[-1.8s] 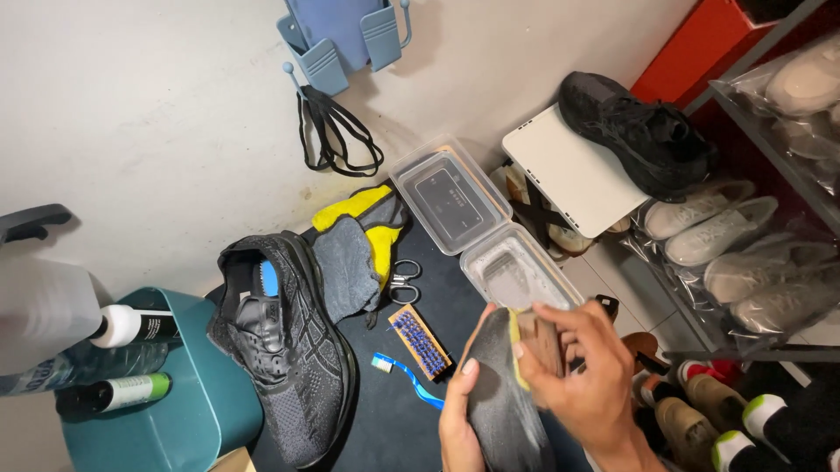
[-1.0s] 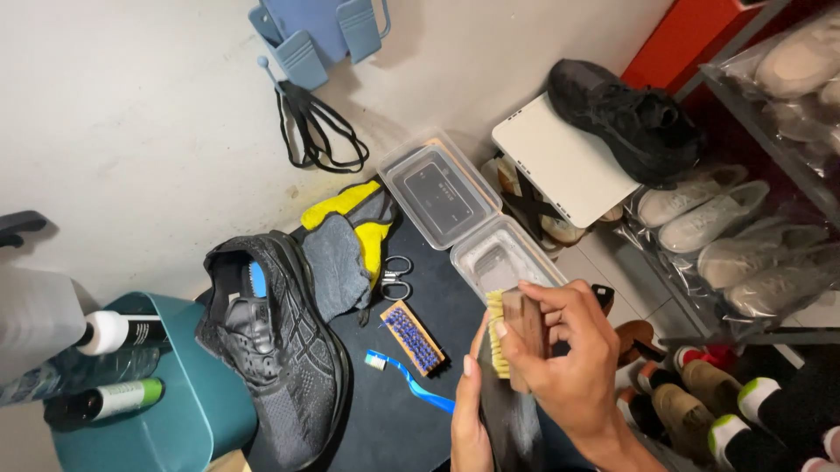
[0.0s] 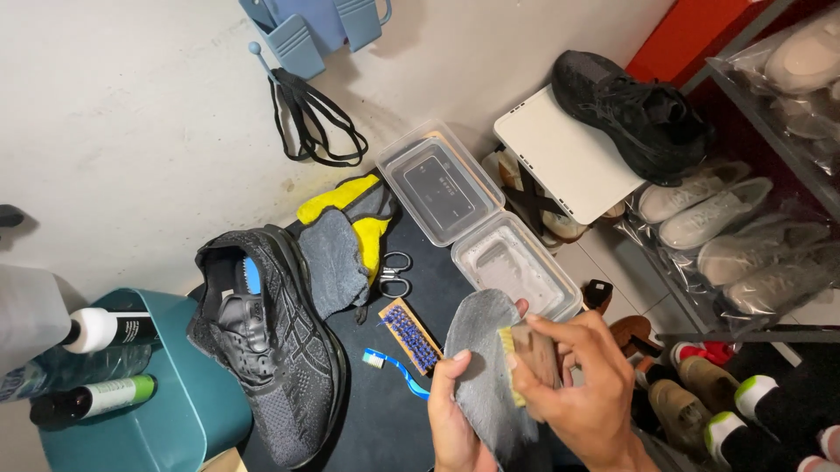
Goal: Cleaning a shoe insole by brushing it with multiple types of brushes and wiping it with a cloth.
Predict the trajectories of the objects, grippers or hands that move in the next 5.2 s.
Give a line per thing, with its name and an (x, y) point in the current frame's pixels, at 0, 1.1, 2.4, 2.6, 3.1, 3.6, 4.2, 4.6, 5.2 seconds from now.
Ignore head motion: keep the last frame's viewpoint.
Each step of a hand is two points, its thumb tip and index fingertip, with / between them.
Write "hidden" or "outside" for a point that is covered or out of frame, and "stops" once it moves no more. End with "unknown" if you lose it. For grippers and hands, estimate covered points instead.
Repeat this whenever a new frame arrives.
gray shoe insole: (491, 387) (465, 340) (436, 424) (448, 410) outside outside outside outside outside
wooden brush with cream bristles: (528, 364) (469, 404) (488, 370) (480, 373) (474, 434) (441, 387) (423, 393) (411, 411) (408, 395)
left hand: (469, 355)/(505, 313) (429, 371)/(499, 338) (403, 436)/(449, 376) (419, 429)/(446, 381) outside/(405, 357) (412, 433)/(437, 362) (360, 444)/(376, 364) (380, 422)/(409, 355) (387, 450)/(389, 374)
right hand: (518, 354)/(536, 320) (460, 392)/(468, 350) (478, 363)/(491, 315) (472, 365)/(472, 314) (463, 424)/(463, 366) (419, 395)/(433, 349) (404, 392)/(419, 348) (389, 411)/(405, 367) (394, 391)/(413, 354)

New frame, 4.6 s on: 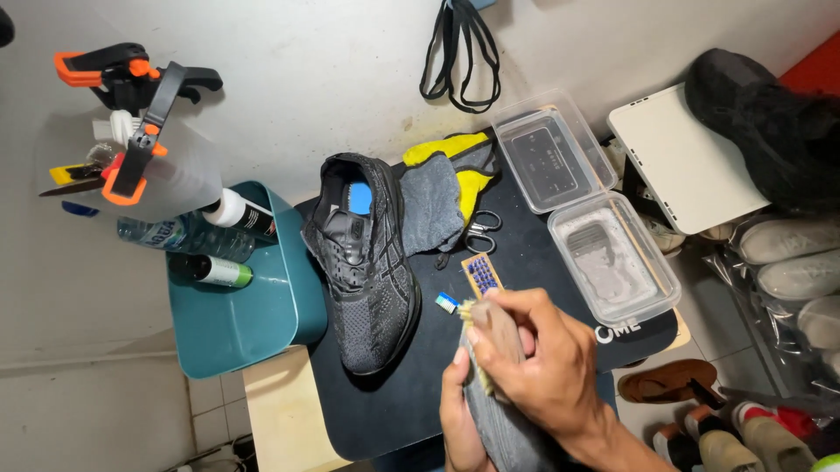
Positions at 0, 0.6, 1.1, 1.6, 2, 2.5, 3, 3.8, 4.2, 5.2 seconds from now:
gray shoe insole: (505, 426) (509, 423) (463, 413) (455, 418) (471, 419) (479, 431) (459, 418) (421, 367) (430, 352) (433, 395)
wooden brush with cream bristles: (493, 344) (494, 328) (473, 345) (455, 349) (449, 328) (453, 338) (469, 342) (440, 408) (448, 405) (472, 385)
left hand: (460, 347)/(496, 297) (467, 369)/(475, 308) (429, 368)/(458, 323) (419, 376)/(444, 325) (427, 375)/(456, 328) (441, 375)/(460, 335) (426, 381)/(439, 343) (396, 357)/(416, 293) (410, 349)/(431, 293) (392, 352)/(412, 292)
right hand: (472, 338)/(496, 303) (481, 321)/(506, 293) (452, 345)/(471, 317) (437, 349)/(456, 314) (431, 325)/(452, 293) (434, 336)/(457, 302) (452, 341)/(469, 311) (427, 413)/(438, 378) (446, 396)/(456, 359) (457, 391)/(468, 355)

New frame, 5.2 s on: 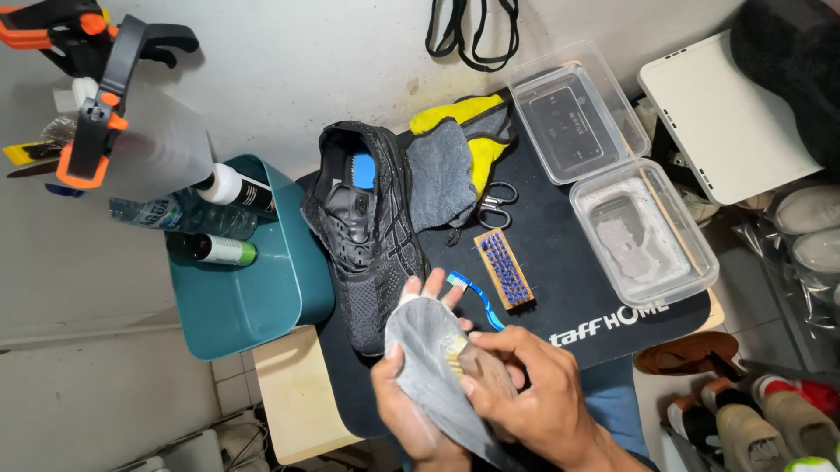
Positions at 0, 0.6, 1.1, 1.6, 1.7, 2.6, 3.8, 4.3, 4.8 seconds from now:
gray shoe insole: (440, 387) (436, 388) (455, 378) (448, 366) (458, 368) (458, 321) (479, 378) (464, 364) (466, 357)
wooden brush with cream bristles: (482, 374) (479, 385) (510, 383) (493, 395) (500, 354) (473, 384) (505, 337) (528, 323) (519, 363)
left hand: (395, 342)/(417, 277) (385, 339)/(407, 276) (407, 340)/(432, 277) (434, 375)/(463, 305) (441, 382)/(473, 323) (430, 359)/(489, 300) (459, 363)/(497, 344) (419, 353)/(468, 295) (424, 346)/(473, 289)
right hand: (466, 379)/(477, 342) (467, 396)/(469, 355) (506, 367)/(509, 330) (478, 372)/(493, 339) (483, 342)/(497, 312) (457, 371)/(471, 333) (494, 328)/(509, 297) (529, 301)/(540, 271) (500, 346)/(522, 314)

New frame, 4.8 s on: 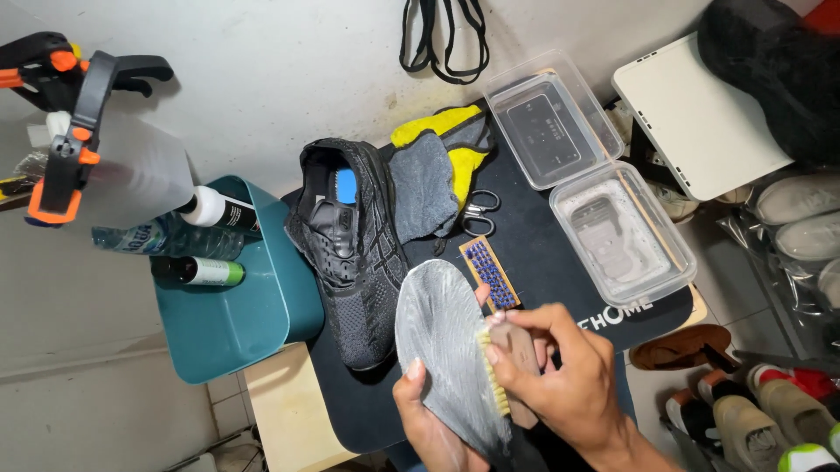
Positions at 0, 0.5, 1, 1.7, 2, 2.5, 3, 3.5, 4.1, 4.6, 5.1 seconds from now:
gray shoe insole: (457, 367) (465, 362) (470, 357) (442, 349) (481, 391) (459, 385) (459, 362) (448, 334) (453, 355) (460, 393) (490, 418)
wooden brush with cream bristles: (509, 371) (509, 358) (483, 354) (468, 410) (498, 347) (486, 360) (495, 368) (485, 382) (472, 404) (489, 357) (476, 353)
left hand: (414, 359)/(461, 299) (426, 352)/(486, 290) (455, 346)/(497, 313) (414, 349)/(481, 302) (462, 373)/(497, 325) (441, 372)/(483, 331) (455, 379)/(472, 308) (446, 372)/(463, 306) (436, 370)/(475, 305) (438, 370)/(441, 296) (452, 372)/(475, 310)
right hand: (490, 355)/(510, 322) (493, 345)/(513, 312) (463, 341)/(482, 311) (460, 402)/(466, 369) (484, 331)/(500, 305) (481, 340)/(496, 311) (489, 351)/(501, 321) (481, 358)/(489, 330) (470, 399)/(478, 369) (478, 338)/(488, 310) (465, 338)/(478, 312)

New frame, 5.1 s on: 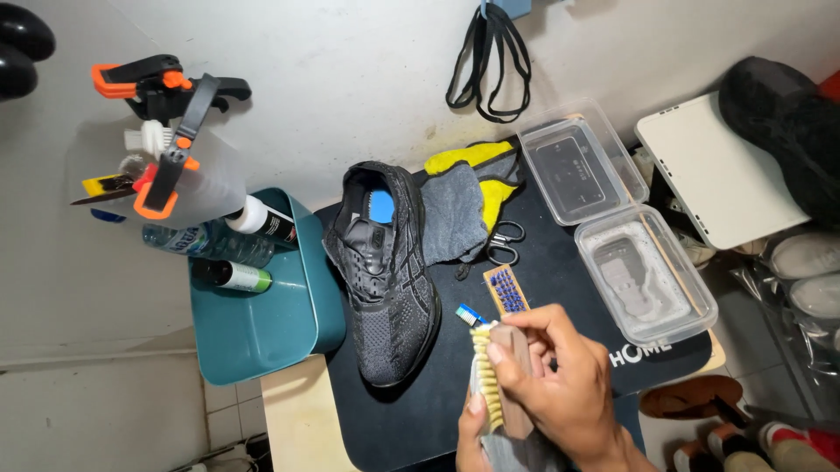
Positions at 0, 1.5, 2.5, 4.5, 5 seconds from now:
gray shoe insole: (509, 446) (492, 429) (457, 368) (494, 350) (506, 347)
wooden brush with cream bristles: (503, 378) (513, 362) (510, 427) (501, 415) (501, 408)
left hand: (473, 396)/(498, 337) (453, 389)/(486, 332) (453, 403)/(469, 318) (493, 385)/(521, 350) (498, 389)/(538, 362)
right hand: (493, 363)/(505, 337) (505, 343)/(521, 315) (503, 414)/(494, 382) (499, 388)/(501, 367) (501, 388)/(506, 366)

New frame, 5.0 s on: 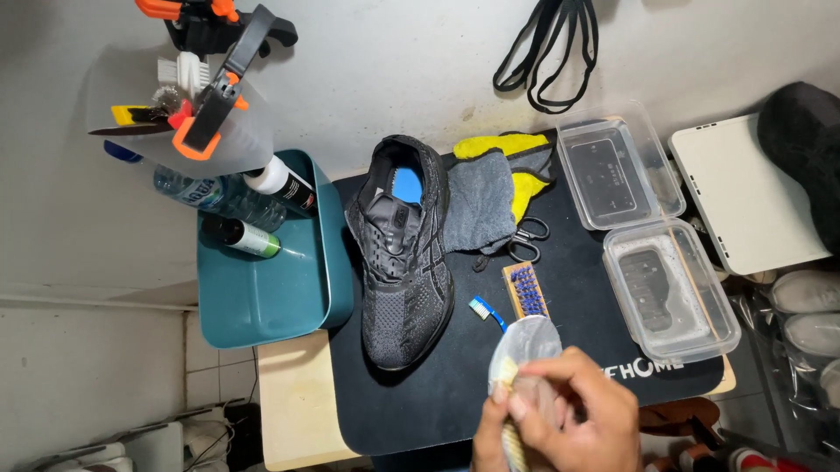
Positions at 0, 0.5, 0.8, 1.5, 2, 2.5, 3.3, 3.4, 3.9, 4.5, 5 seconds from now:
gray shoe insole: (522, 349) (496, 365) (511, 413) (494, 409) (494, 399) (488, 392) (487, 390) (482, 393) (478, 386) (481, 428) hidden
wooden brush with cream bristles: (525, 413) (516, 409) (542, 388) (620, 326) (577, 297) (575, 320) (575, 338) stops
gray microfiber cloth with yellow underside: (479, 201) (479, 201) (479, 201) (479, 201) (479, 201) (479, 201) (481, 203) (483, 208) (514, 202) (490, 321) (470, 358)
left hand: (510, 391)/(553, 368) (483, 359)/(507, 305) (497, 361)/(531, 318) (459, 349)/(478, 292) (452, 336)/(474, 288) (448, 327)/(483, 289) (450, 333)/(490, 298) (447, 333)/(487, 297) (436, 325)/(462, 281) (440, 320)/(485, 287) (400, 334)/(446, 285)
right hand: (522, 392)/(528, 369) (513, 392)/(520, 368) (533, 364)/(545, 346) (637, 315)/(668, 298) (565, 319)/(600, 333) (565, 358)/(596, 313) (509, 213)/(515, 214) (519, 212)/(521, 220) (570, 183)/(563, 192) (481, 375)/(491, 344) (500, 424)/(500, 456)

